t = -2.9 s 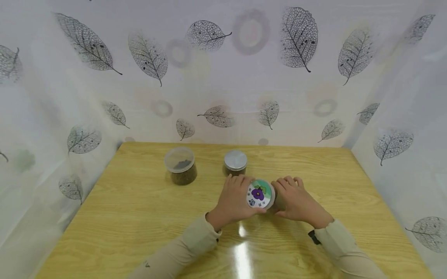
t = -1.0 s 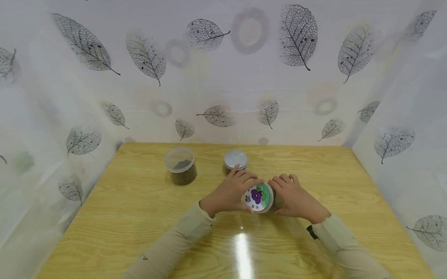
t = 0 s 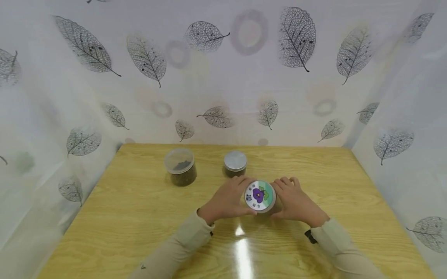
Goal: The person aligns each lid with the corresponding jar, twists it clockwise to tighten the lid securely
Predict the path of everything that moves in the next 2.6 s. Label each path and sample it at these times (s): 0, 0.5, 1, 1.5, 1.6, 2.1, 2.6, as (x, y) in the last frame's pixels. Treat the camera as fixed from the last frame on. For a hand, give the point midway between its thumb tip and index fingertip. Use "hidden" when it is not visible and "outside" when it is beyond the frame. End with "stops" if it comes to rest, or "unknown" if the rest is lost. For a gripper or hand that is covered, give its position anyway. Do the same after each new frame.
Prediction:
round lid with purple flower label: (259, 195) (257, 195) (255, 195) (264, 194) (265, 194) (276, 177) (287, 156)
clear jar with dark contents: (267, 206) (267, 205) (267, 205) (265, 208) (265, 208) (275, 193) (281, 172)
left hand: (257, 198) (256, 198) (254, 198) (257, 201) (258, 200) (267, 182) (277, 161)
right hand: (270, 204) (268, 204) (268, 203) (271, 200) (271, 200) (280, 185) (289, 166)

